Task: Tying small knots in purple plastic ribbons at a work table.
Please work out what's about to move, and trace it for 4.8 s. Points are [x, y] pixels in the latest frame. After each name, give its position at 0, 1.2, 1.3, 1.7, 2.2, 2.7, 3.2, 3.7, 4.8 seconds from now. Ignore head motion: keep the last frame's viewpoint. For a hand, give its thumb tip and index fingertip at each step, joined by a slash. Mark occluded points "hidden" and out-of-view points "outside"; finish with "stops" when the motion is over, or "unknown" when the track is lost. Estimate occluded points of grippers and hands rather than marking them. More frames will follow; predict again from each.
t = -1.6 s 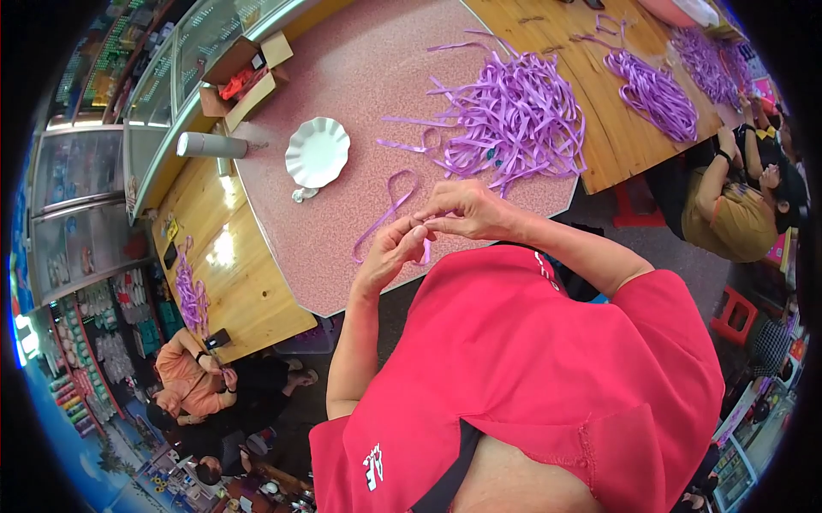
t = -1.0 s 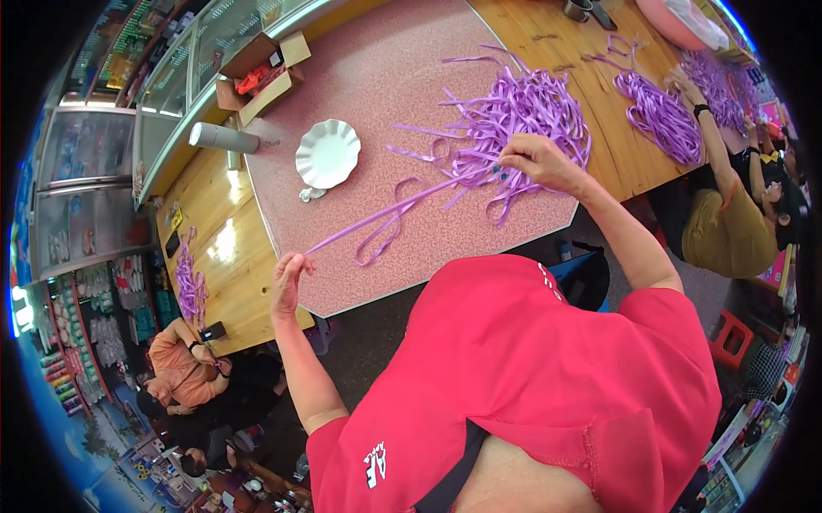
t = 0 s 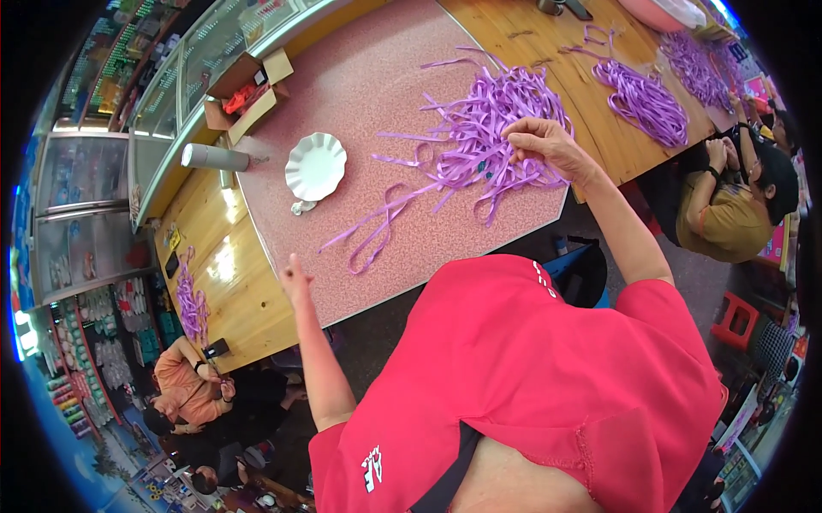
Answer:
purple ribbon: [417, 192] [454, 150] [452, 152] [449, 153] [426, 164] [436, 189] [446, 179] [452, 177] [461, 160]
left hand: [297, 253]/[304, 267] [352, 185]/[367, 158] [329, 197]/[340, 172] [303, 206]/[313, 189] [371, 173]/[391, 161] [440, 177]/[442, 178] [428, 168]/[433, 161] [434, 166]/[435, 156] [451, 162]/[445, 156]
right hand: [514, 136]/[506, 136] [553, 113]/[538, 105] [580, 105]/[569, 98] [619, 98]/[614, 98] [517, 108]/[503, 92] [437, 180]/[423, 171] [448, 158]/[433, 149] [458, 158]/[442, 146] [463, 156]/[453, 150]

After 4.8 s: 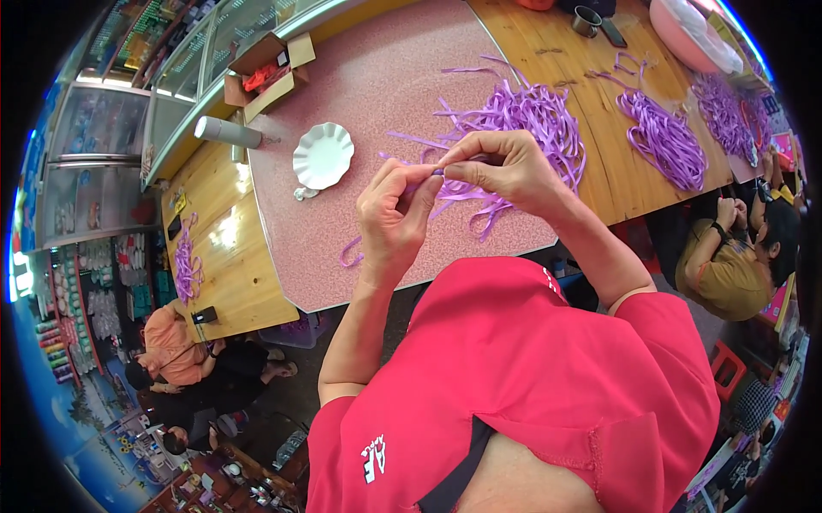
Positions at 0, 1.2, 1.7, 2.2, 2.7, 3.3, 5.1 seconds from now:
purple ribbon: [441, 186] [413, 185] [342, 219] [330, 231] stops
purple ribbon: hidden hidden [418, 133] [431, 117] [457, 104] [433, 153] [426, 187]
left hand: [439, 181]/[434, 174] [405, 189]/[402, 184] [346, 218]/[335, 205] [425, 149]/[422, 143] [427, 146]/[422, 147] [409, 140]/[412, 134] [421, 180]/[418, 171]
right hand: [451, 176]/[443, 169] [452, 185]/[440, 170] [640, 443]/[641, 474] [691, 370]/[708, 411] [511, 143]/[496, 137] [457, 118]/[436, 117] [441, 183]/[437, 175]

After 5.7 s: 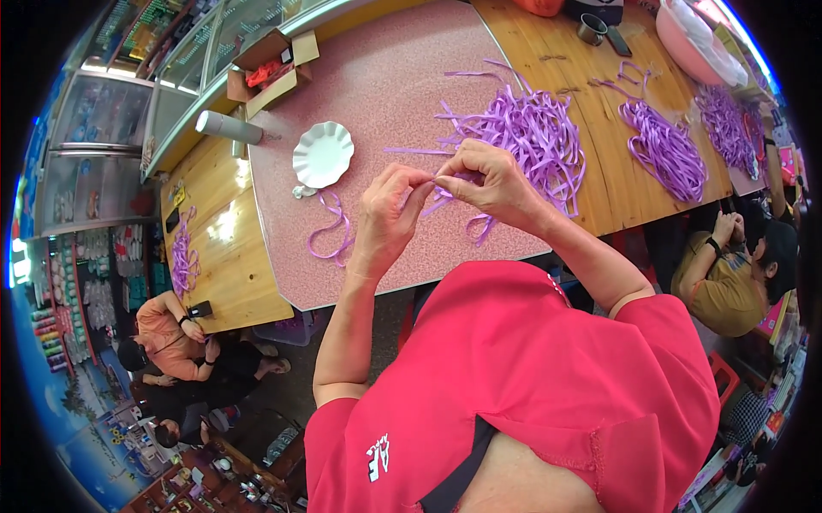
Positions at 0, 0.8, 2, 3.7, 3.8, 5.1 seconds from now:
purple ribbon: [435, 186] [402, 184] [384, 161] [328, 481] outside [363, 209]
left hand: [432, 188]/[426, 180] [421, 192]/[419, 196] [353, 152]/[353, 145] [397, 203]/[396, 202] [395, 204]/[395, 203] [397, 199]/[388, 197]
right hand: [446, 183]/[447, 178] [441, 194]/[444, 189] [433, 176]/[439, 177] [407, 189]/[404, 183] [404, 191]/[401, 185] [401, 183]/[402, 187]

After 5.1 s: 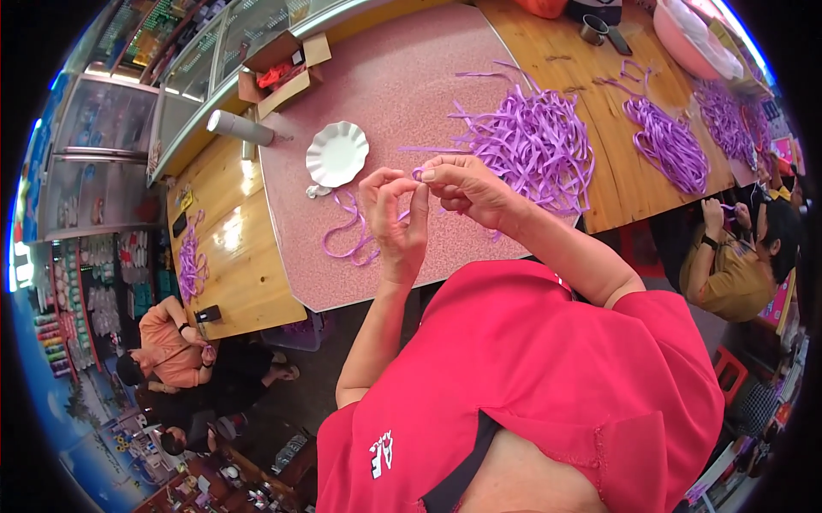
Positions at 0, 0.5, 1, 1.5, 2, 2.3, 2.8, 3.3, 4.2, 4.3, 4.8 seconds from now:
purple ribbon: [419, 176] [415, 182] [412, 175] [406, 161] [428, 161] [423, 154] [437, 138] [435, 141] [433, 151] stops
left hand: [424, 189]/[415, 186] [401, 173]/[406, 172] [388, 182]/[390, 179] [396, 171]/[394, 167] [432, 177]/[427, 169] [415, 166]/[413, 163] [412, 156]/[413, 147] [435, 150]/[436, 148] [431, 159]/[429, 151] [431, 159]/[429, 152] [433, 160]/[428, 158]
right hand: [427, 172]/[427, 177] [425, 184]/[420, 178] [436, 172]/[433, 159] [427, 158]/[429, 163] [432, 155]/[434, 167] [429, 154]/[426, 157] [444, 141]/[443, 137] [445, 137]/[440, 140] [450, 160]/[442, 149] stops

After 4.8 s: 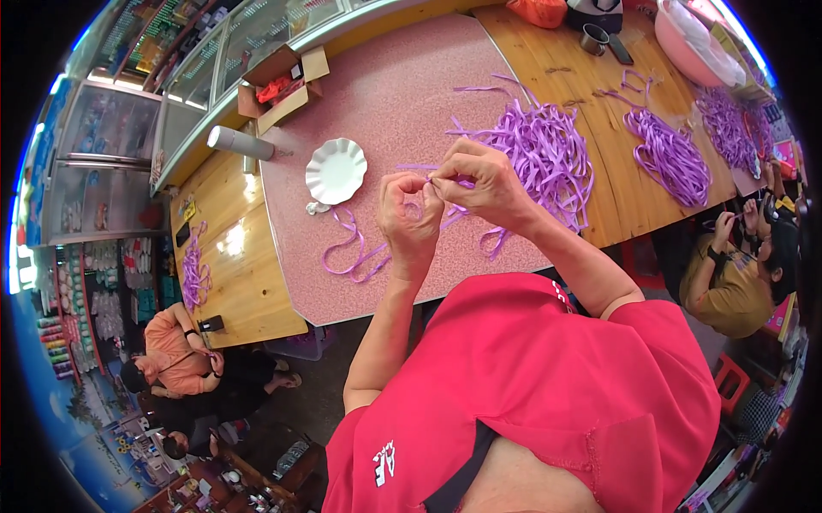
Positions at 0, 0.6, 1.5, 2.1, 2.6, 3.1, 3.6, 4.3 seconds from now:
left hand: [426, 187]/[421, 185] [426, 186]/[422, 188] [432, 178]/[430, 168] [421, 189]/[427, 192] [428, 198]/[417, 195] [446, 197]/[442, 195] [419, 184]/[421, 181] [434, 190]/[432, 184]
right hand: [441, 184]/[440, 177] [437, 180]/[437, 179] [446, 185]/[443, 174] [455, 179]/[450, 170] [454, 171]/[454, 170] [445, 175]/[450, 189] [438, 182]/[433, 177] [446, 186]/[439, 178]

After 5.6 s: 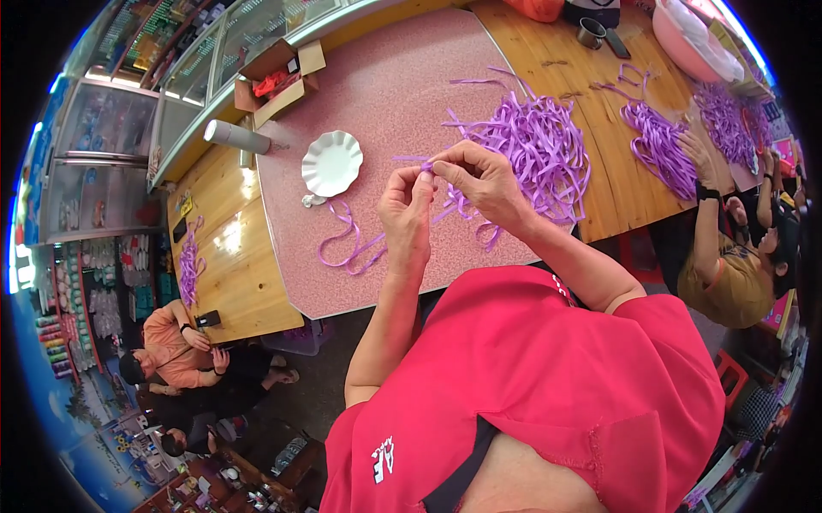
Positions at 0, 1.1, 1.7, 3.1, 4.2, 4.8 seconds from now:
left hand: [424, 173]/[428, 172] [431, 173]/[433, 166] [429, 178]/[429, 171] [412, 179]/[408, 177] [422, 174]/[431, 178] [427, 185]/[419, 185]
right hand: [439, 165]/[433, 162] [443, 161]/[437, 161] [446, 164]/[437, 170] [432, 179]/[417, 175] [453, 153]/[442, 150] [432, 172]/[434, 180]

